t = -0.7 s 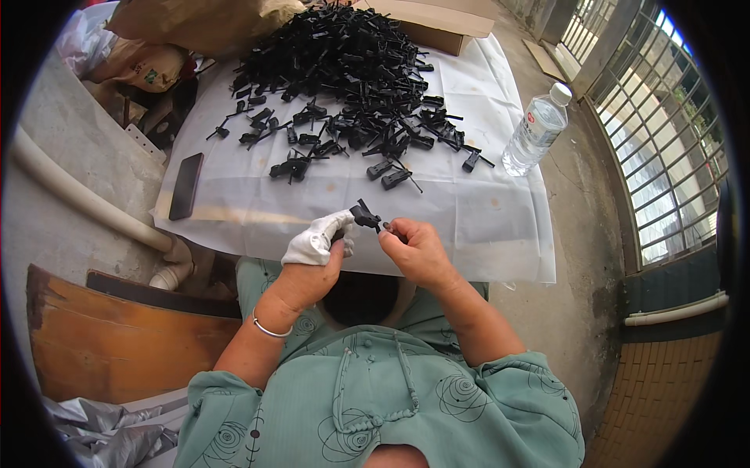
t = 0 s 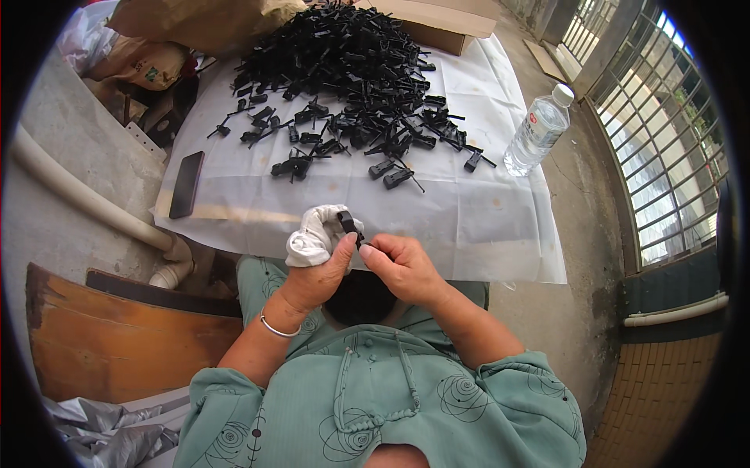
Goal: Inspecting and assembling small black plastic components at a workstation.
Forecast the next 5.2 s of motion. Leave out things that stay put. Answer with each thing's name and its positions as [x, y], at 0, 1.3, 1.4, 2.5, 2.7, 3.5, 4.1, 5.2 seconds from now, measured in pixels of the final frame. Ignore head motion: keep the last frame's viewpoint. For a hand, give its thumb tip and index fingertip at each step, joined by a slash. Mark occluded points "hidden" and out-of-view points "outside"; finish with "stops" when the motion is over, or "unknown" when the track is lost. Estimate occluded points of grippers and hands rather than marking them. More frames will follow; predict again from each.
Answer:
black plastic component with stem: [397, 178] [397, 178] [397, 178] [397, 178] [394, 179] [361, 239] [356, 240] [345, 241]
left hand: [356, 240]/[347, 214] [346, 239]/[346, 214] [347, 238]/[348, 214] [358, 252]/[363, 233] [359, 238]/[356, 218] [362, 250]/[362, 227] [358, 252]/[354, 223] [349, 252]/[354, 235]
right hand: [361, 254]/[369, 264] [369, 256]/[371, 249] [370, 259]/[371, 249] [402, 205]/[413, 208] [413, 196]/[422, 199] [370, 244]/[380, 251] [361, 238]/[362, 249] [353, 246]/[362, 258]

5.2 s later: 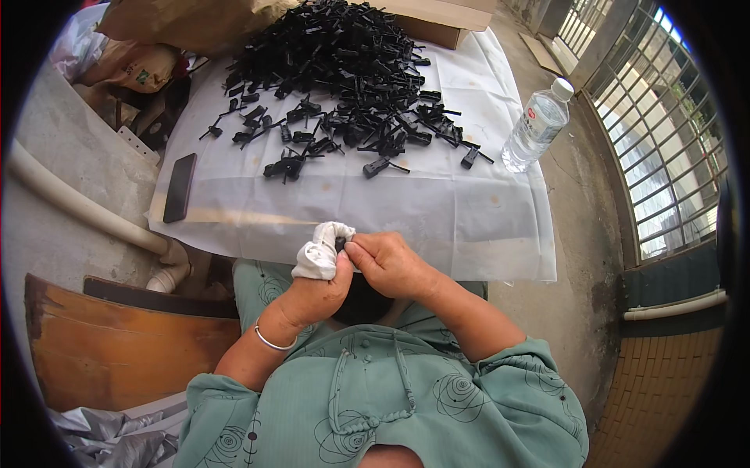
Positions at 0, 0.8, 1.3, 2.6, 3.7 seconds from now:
black plastic component with stem: [375, 167] [346, 208] [371, 240] [340, 230] [352, 241]
left hand: [345, 254]/[351, 236] [349, 219]/[341, 198] [365, 256]/[370, 233] [351, 241]/[342, 215] [353, 248]/[361, 231]
right hand: [350, 247]/[359, 259] [363, 243]/[372, 247] [365, 243]/[379, 242] [362, 240]/[360, 241] [360, 244]/[369, 255]

